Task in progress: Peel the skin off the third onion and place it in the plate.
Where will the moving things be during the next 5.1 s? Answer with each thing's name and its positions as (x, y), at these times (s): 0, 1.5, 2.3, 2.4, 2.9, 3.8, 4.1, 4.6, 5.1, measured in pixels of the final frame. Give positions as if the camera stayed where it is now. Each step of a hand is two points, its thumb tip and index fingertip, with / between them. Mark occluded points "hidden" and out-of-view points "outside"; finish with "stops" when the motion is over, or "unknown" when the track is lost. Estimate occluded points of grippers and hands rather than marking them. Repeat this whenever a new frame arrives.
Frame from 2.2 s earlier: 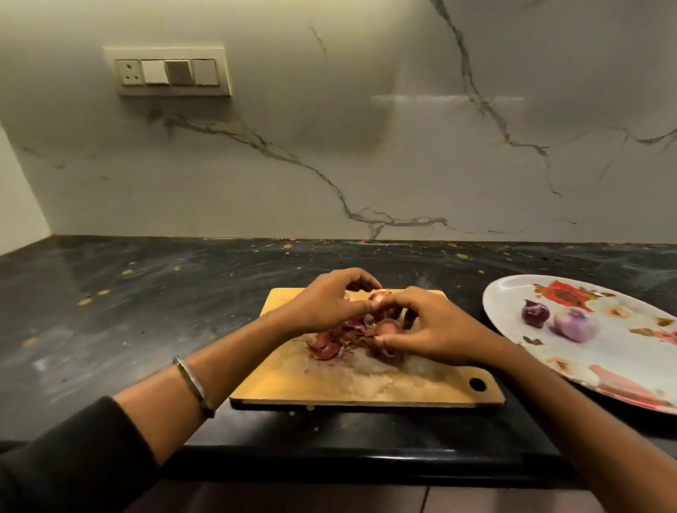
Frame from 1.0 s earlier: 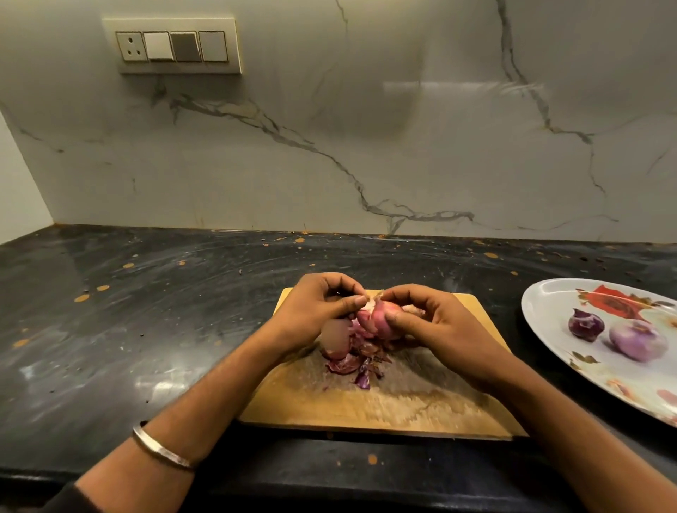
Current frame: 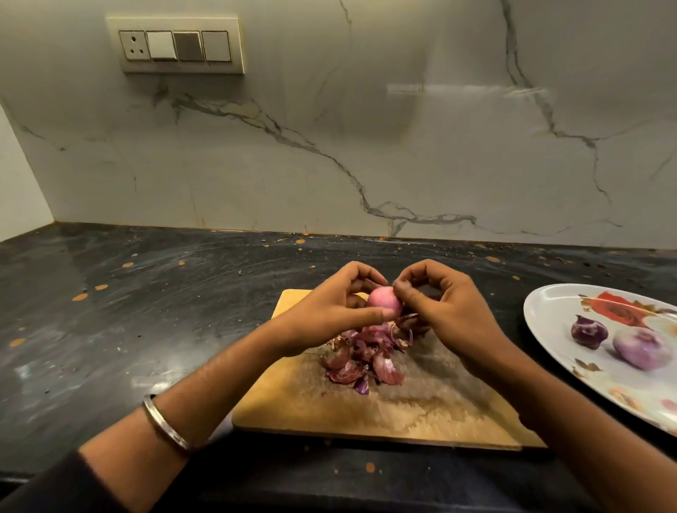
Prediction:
small red onion: (384, 303) (357, 293) (370, 302) (366, 299) (369, 300) (368, 296) (369, 286) (362, 283) (371, 289)
left hand: (388, 311)/(387, 285) (352, 277)/(372, 276) (387, 325)/(373, 288) (383, 320)/(369, 284) (379, 315)/(372, 285) (368, 285)/(383, 278) (359, 278)/(373, 271) (354, 278)/(365, 265) (370, 295)/(368, 277)
right hand: (396, 288)/(395, 286) (387, 302)/(386, 300) (389, 294)/(385, 294) (387, 291)/(382, 289) (390, 290)/(385, 291) (388, 289)/(385, 293) (399, 281)/(393, 285) (384, 308)/(376, 301) (390, 288)/(387, 279)

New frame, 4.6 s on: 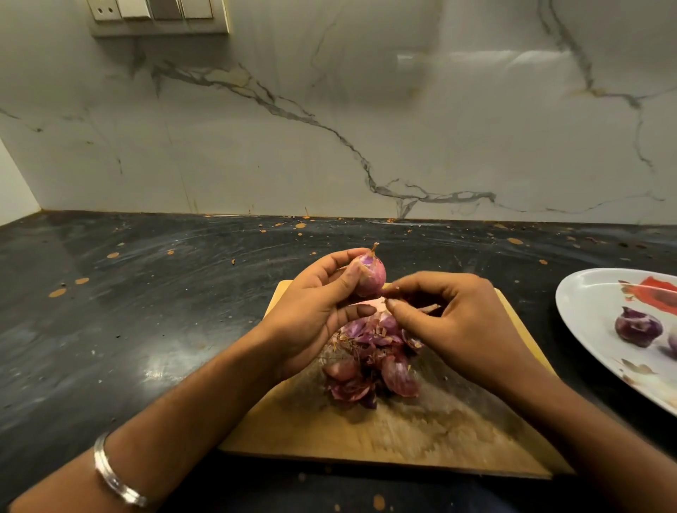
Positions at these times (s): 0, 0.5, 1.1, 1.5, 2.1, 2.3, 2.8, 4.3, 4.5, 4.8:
small red onion: (367, 275) (377, 282) (379, 285) (380, 289) (369, 293) (370, 297) (376, 287) (376, 293) (378, 295) (381, 300)
left hand: (357, 269)/(370, 252) (376, 290)/(374, 267) (377, 288)/(384, 262) (382, 292)/(387, 265) (405, 329)/(372, 276) (402, 331)/(374, 281) (392, 310)/(378, 269) (391, 317)/(379, 276) (391, 320)/(382, 278) (398, 330)/(385, 287)
right hand: (393, 304)/(384, 297) (401, 281)/(397, 270) (402, 281)/(395, 267) (401, 284)/(396, 271) (394, 283)/(388, 287) (392, 290)/(391, 292) (405, 282)/(402, 284) (398, 283)/(388, 275) (396, 284)/(390, 279) (398, 288)/(392, 281)

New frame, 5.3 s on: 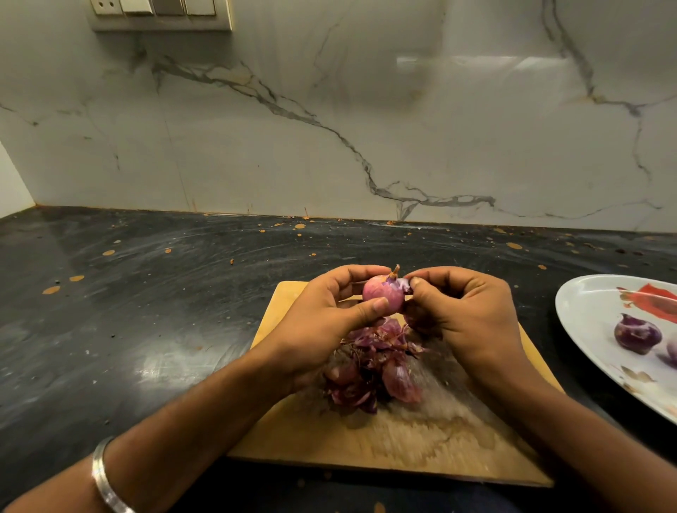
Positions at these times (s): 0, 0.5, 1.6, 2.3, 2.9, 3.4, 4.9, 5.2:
left hand: (388, 308)/(390, 274) (382, 298)/(390, 265) (377, 293)/(385, 266) (377, 289)/(396, 270) (380, 292)/(388, 270) (383, 304)/(387, 268) (386, 298)/(390, 268) (376, 291)/(387, 268)
right hand: (411, 282)/(406, 283) (403, 272)/(398, 280) (394, 289)/(390, 280) (409, 286)/(415, 286) (408, 289)/(411, 291) (391, 290)/(390, 281) (390, 289)/(389, 274) (394, 292)/(396, 277)

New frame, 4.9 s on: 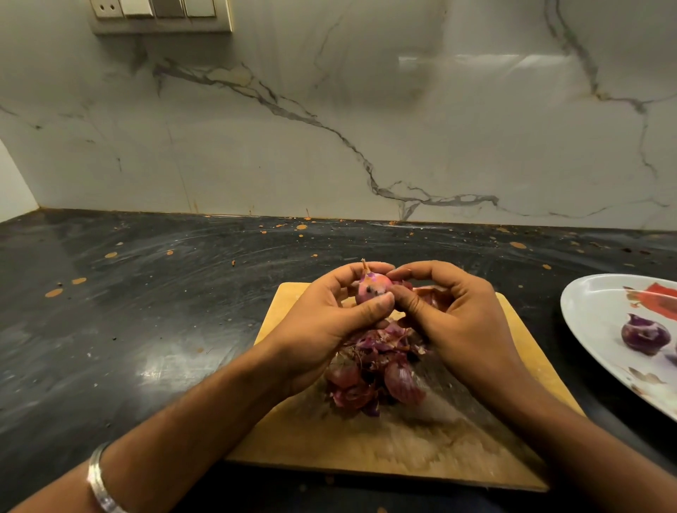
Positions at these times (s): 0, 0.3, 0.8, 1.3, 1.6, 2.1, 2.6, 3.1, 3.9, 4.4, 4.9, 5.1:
small red onion: (374, 292) (383, 291) (357, 274) (367, 274) (380, 283) (378, 293) (376, 293) (382, 299) (366, 273) (370, 280) (379, 277) (377, 277)
left hand: (387, 300)/(392, 269) (377, 293)/(389, 269) (354, 270)/(360, 252) (361, 280)/(365, 253) (382, 301)/(388, 261) (385, 318)/(380, 274) (383, 318)/(378, 274) (391, 324)/(384, 280) (364, 278)/(372, 252) (353, 260)/(378, 267) (370, 281)/(379, 257) (373, 284)/(373, 264)
right hand: (392, 290)/(390, 275) (396, 293)/(398, 278) (401, 280)/(391, 284) (394, 289)/(392, 262) (400, 289)/(396, 270) (399, 290)/(396, 292) (404, 290)/(393, 282) (401, 291)/(397, 286) (416, 285)/(410, 282) (394, 286)/(401, 272) (392, 292)/(395, 263) (398, 287)/(394, 260)

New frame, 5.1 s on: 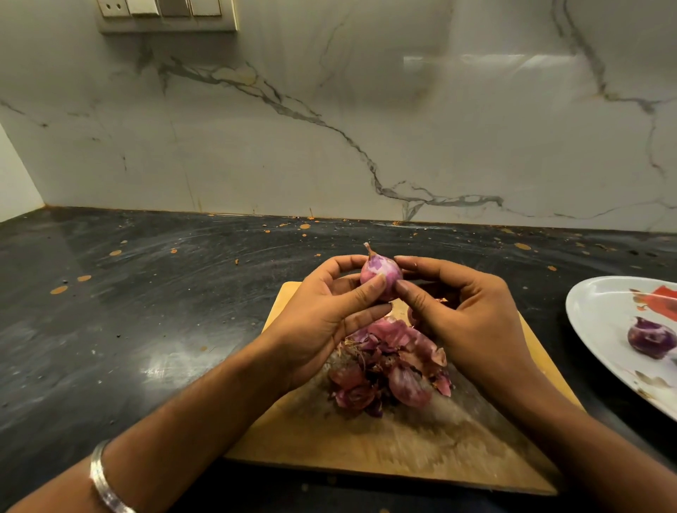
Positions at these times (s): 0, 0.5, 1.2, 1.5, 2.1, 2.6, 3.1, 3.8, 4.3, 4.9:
small red onion: (381, 277) (384, 279) (386, 287) (388, 296) (379, 281) (380, 284) (366, 287) (384, 284) (387, 277) (380, 287)
left hand: (377, 284)/(377, 263) (384, 290)/(391, 257) (388, 299)/(392, 264) (391, 306)/(398, 270) (370, 276)/(380, 258) (372, 276)/(379, 267) (368, 266)/(374, 270) (377, 283)/(390, 269) (380, 287)/(386, 261) (394, 317)/(375, 272)
right hand: (402, 287)/(398, 260) (401, 294)/(406, 274) (406, 294)/(409, 281) (407, 291)/(409, 293) (407, 289)/(409, 288) (391, 299)/(399, 277) (388, 296)/(387, 282) (402, 291)/(400, 272) (409, 286)/(404, 263) (407, 284)/(396, 285)

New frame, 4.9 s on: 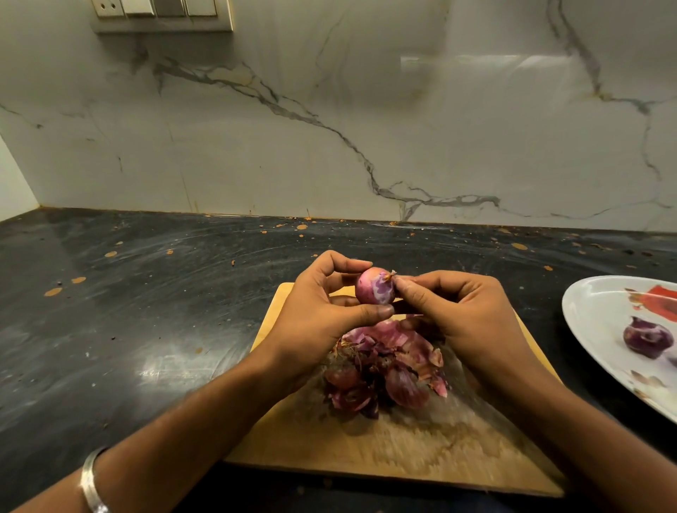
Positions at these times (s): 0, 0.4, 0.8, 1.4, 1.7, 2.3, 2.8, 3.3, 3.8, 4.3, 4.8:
left hand: (390, 318)/(371, 273) (396, 329)/(368, 283) (394, 325)/(365, 278) (390, 315)/(382, 266) (387, 313)/(379, 269) (385, 310)/(384, 264) (385, 310)/(388, 271) (385, 306)/(393, 273) (385, 305)/(390, 269) (391, 313)/(393, 275) (378, 293)/(392, 263)
right hand: (403, 285)/(392, 285) (392, 297)/(396, 301) (401, 287)/(393, 292) (399, 288)/(394, 282) (403, 284)/(401, 287) (404, 284)/(396, 273) (404, 288)/(397, 282) (412, 285)/(406, 286) (402, 286)/(395, 274) (406, 288)/(402, 287) (415, 283)/(416, 284)

